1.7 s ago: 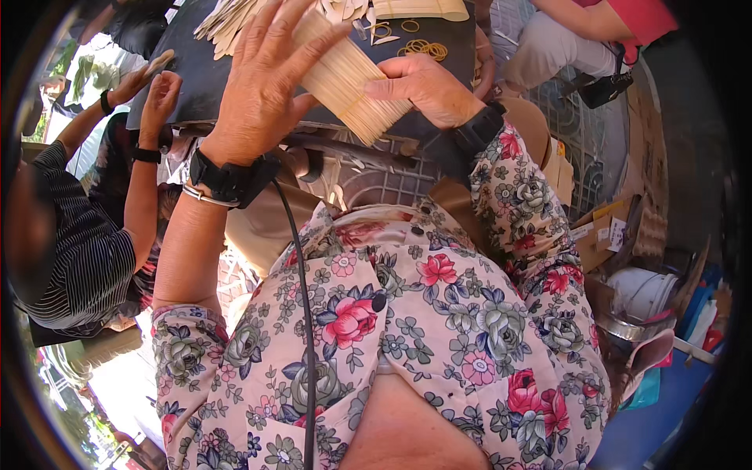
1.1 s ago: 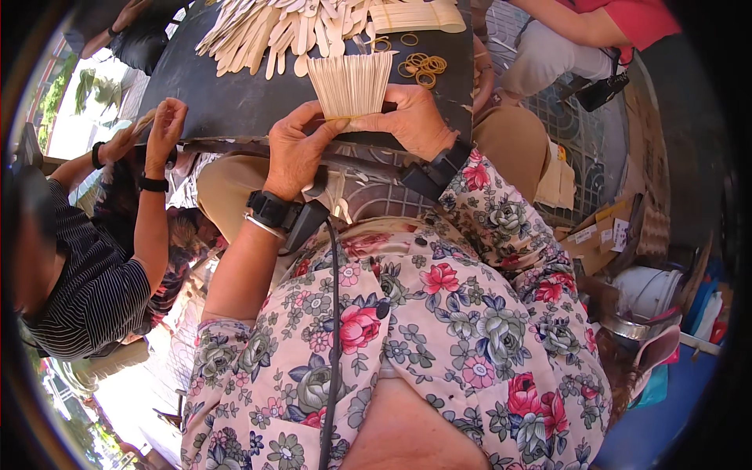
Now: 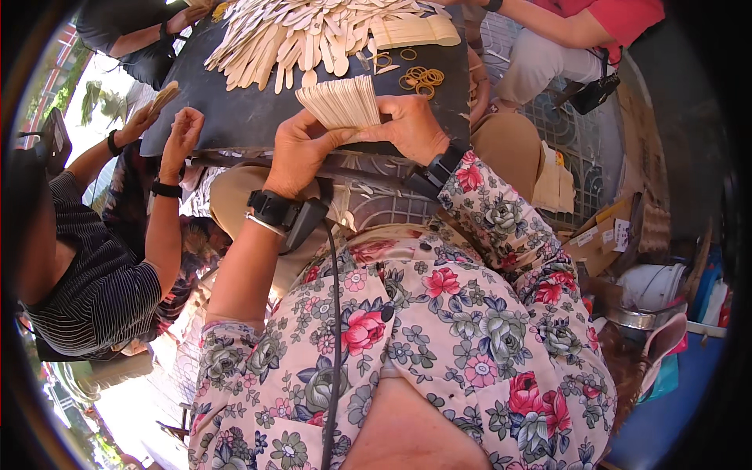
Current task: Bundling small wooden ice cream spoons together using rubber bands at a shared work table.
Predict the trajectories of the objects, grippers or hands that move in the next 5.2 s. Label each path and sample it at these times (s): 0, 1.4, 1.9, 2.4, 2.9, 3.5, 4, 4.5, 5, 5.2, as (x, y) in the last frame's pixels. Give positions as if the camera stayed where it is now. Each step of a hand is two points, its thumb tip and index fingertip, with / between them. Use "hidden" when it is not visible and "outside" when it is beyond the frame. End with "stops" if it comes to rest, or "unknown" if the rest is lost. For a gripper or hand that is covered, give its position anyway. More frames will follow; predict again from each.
rubber-banded bundle of wooden spoons: (341, 103) (350, 158) (368, 141) (374, 139) (357, 135) (342, 119) (343, 83) (318, 88) (301, 113) (315, 112)
left hand: (348, 133)/(348, 115) (303, 110)/(316, 113) (358, 151)/(338, 107) (370, 166)/(351, 115) (330, 160)/(314, 91) (323, 141)/(320, 64) (399, 121)/(315, 34) (345, 123)/(301, 46) (301, 130)/(296, 76) (316, 135)/(305, 76)
right hand: (360, 136)/(362, 115) (398, 147)/(386, 140) (411, 128)/(419, 105) (395, 168)/(405, 116) (395, 170)/(406, 112) (372, 197)/(379, 111) (334, 133)/(335, 56) (320, 141)/(319, 56) (311, 178)/(320, 88) (329, 174)/(335, 83)

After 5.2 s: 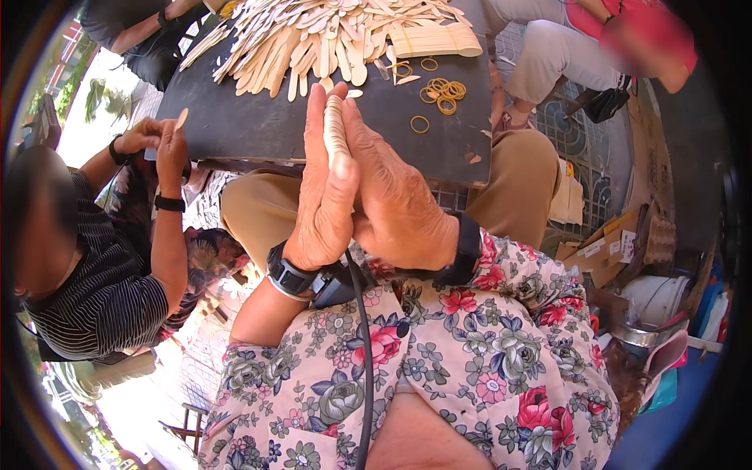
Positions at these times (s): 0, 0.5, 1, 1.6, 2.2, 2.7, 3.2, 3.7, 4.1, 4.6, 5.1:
rubber-banded bundle of wooden spoons: (336, 132) (357, 167) (362, 144) (346, 91) (340, 83) (300, 56) (319, 46) (322, 54) (317, 60) (331, 78) (341, 107)
rubber-banded bundle of wooden spoons: (435, 41) (435, 41) (435, 41) (435, 41) (431, 37) outside (368, 59) (367, 63) (365, 65) (376, 87) (394, 118)
left hand: (340, 161)/(323, 92) (373, 211)/(338, 110) (386, 187)/(349, 110) (357, 113)/(343, 68) (300, 29)/(331, 23) (299, 60)/outside (353, 93)/outside (362, 107)/(299, 8) (367, 130)/(292, 13) (376, 155)/(303, 31) (395, 200)/(326, 32)
right hand: (348, 195)/(357, 102) (366, 209)/(368, 114) (359, 190)/(364, 113) (347, 148)/(363, 64) (452, 47)/(435, 25) (437, 36)/outside (374, 100)/outside (370, 112)/outside (372, 120)/outside (383, 124)/(361, 7) (369, 147)/(364, 17)

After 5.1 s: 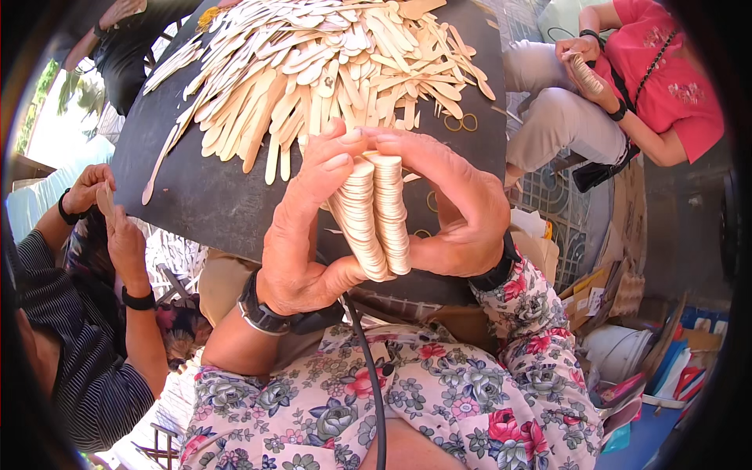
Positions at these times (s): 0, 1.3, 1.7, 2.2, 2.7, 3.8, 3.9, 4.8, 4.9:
rubber-banded bundle of wooden spoons: (357, 217) (348, 214) (348, 194) (349, 195) (346, 196) (346, 254) (347, 254) (309, 168) (310, 172)
rubber-banded bundle of wooden spoons: (391, 211) (379, 213) (376, 192) (377, 194) (378, 195) (379, 254) (380, 254) (420, 170) (445, 127)
left hand: (391, 289)/(351, 148) (375, 291)/(333, 150) (376, 267)/(332, 120) (379, 267)/(339, 126) (372, 264)/(335, 116) (358, 320)/(341, 206) (360, 323)/(346, 212) (257, 187)/(285, 90) (216, 138)/(290, 89)
right hand: (373, 246)/(386, 143) (375, 240)/(387, 146) (374, 230)/(386, 135) (378, 233)/(387, 135) (381, 228)/(390, 132) (363, 260)/(393, 183) (363, 261)/(393, 184) (412, 207)/(435, 109) (437, 160)/(453, 67)

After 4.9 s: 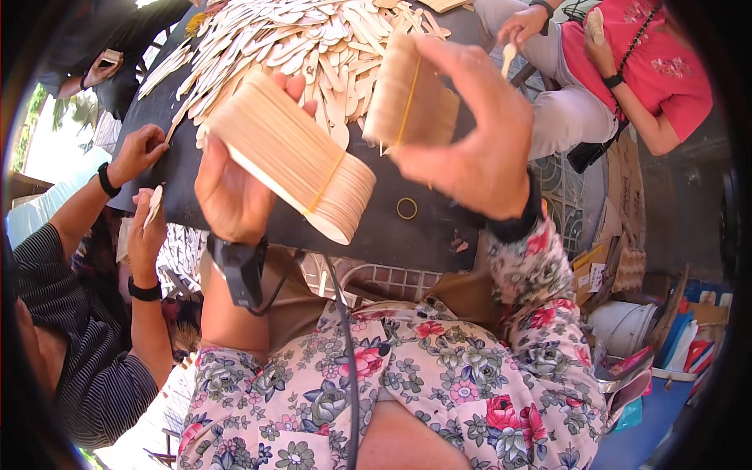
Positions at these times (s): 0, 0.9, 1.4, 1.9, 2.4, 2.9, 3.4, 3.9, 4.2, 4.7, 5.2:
rubber-banded bundle of wooden spoons: (291, 156) (330, 179) (349, 186) (346, 177) (372, 158) (544, 172) (538, 241) (517, 242) (521, 242) (516, 243) (510, 240)
rubber-banded bundle of wooden spoons: (411, 100) (300, 81) stops
left hand: (200, 131)/(269, 81) (266, 112)/(332, 89) (326, 128)/(350, 128) (305, 120)/(315, 117) (284, 111)/(334, 109) (325, 164)/(331, 152) (274, 173)/(281, 160) (261, 175)/(264, 162) (256, 176)/(261, 164) stops
right hand: (410, 134)/(415, 43) (350, 202)/(337, 186) (374, 213)/(371, 196) (367, 193)/(380, 151) (394, 210)/(416, 144) (544, 198)/(540, 181) (532, 249)/(540, 252) (507, 253)/(525, 250) (512, 253)/(532, 252) (506, 257)/(526, 253) (499, 258)/(520, 250)

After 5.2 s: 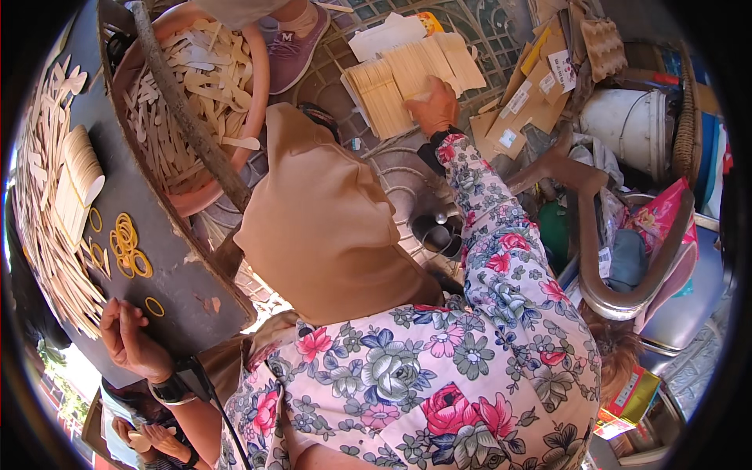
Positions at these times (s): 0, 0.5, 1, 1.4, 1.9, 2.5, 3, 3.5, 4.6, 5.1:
rubber-banded bundle of wooden spoons: (410, 75) (410, 81) (410, 81) (402, 73) (410, 79) (402, 91) (403, 86) (396, 89) (417, 96) (407, 78)
left hand: (121, 316)/(113, 301) (124, 316)/(116, 300) (125, 318)/(117, 303) (126, 327)/(116, 310) (126, 328)/(116, 310) (133, 345)/(124, 328) (137, 352)/(126, 334) (134, 349)/(124, 332) (128, 336)/(120, 320) (128, 336)/(120, 320)
right hand: (409, 103)/(431, 79) (389, 141)/(376, 114) (384, 126)/(371, 106) (382, 84)/(386, 60) (369, 85)/(376, 60) (357, 79)/(375, 60) (370, 72)/(382, 54) (354, 83)/(375, 64) (441, 115)/(450, 120) (427, 110)/(439, 109)

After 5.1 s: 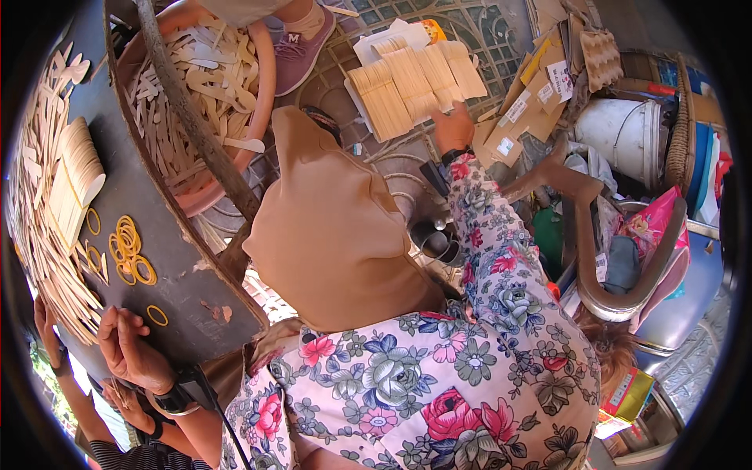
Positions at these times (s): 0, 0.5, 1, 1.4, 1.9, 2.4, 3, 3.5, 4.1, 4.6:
rubber-banded bundle of wooden spoons: (410, 81) (413, 91) (415, 93) (418, 94) (414, 97) (424, 109) (426, 108) (420, 103) stops
left hand: (120, 326)/(112, 309) (120, 332)/(112, 317) (119, 339)/(111, 324) (118, 338)/(111, 323) (117, 342)/(109, 327) (116, 341)/(108, 325) (115, 338)/(107, 322) (115, 339)/(108, 323) (114, 321)/(106, 305) (114, 319)/(107, 303)
right hand: (429, 113)/(441, 112) (381, 59)/(386, 44) (391, 56)/(393, 38) (391, 56)/(389, 47) (392, 65)/(391, 47) (400, 78)/(402, 65) (404, 74)/(404, 64) (422, 72)/(436, 74) (434, 111)/(434, 121) (434, 115)/(431, 122)

